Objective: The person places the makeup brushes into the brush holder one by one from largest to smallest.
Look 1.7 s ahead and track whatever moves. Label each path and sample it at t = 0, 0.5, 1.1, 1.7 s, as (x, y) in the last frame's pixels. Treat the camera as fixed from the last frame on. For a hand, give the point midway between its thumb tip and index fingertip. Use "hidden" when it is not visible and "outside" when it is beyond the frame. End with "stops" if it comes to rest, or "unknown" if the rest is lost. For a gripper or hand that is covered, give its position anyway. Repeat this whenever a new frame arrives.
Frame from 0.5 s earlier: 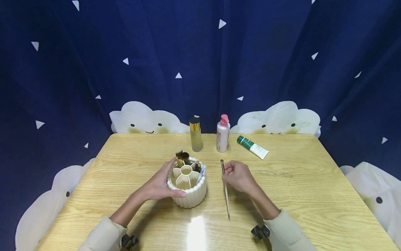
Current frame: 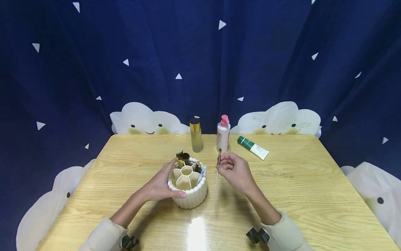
thin white makeup brush: (217, 172) (212, 161) (206, 170) (201, 178)
right hand: (220, 164) (220, 153) (214, 163) (208, 174)

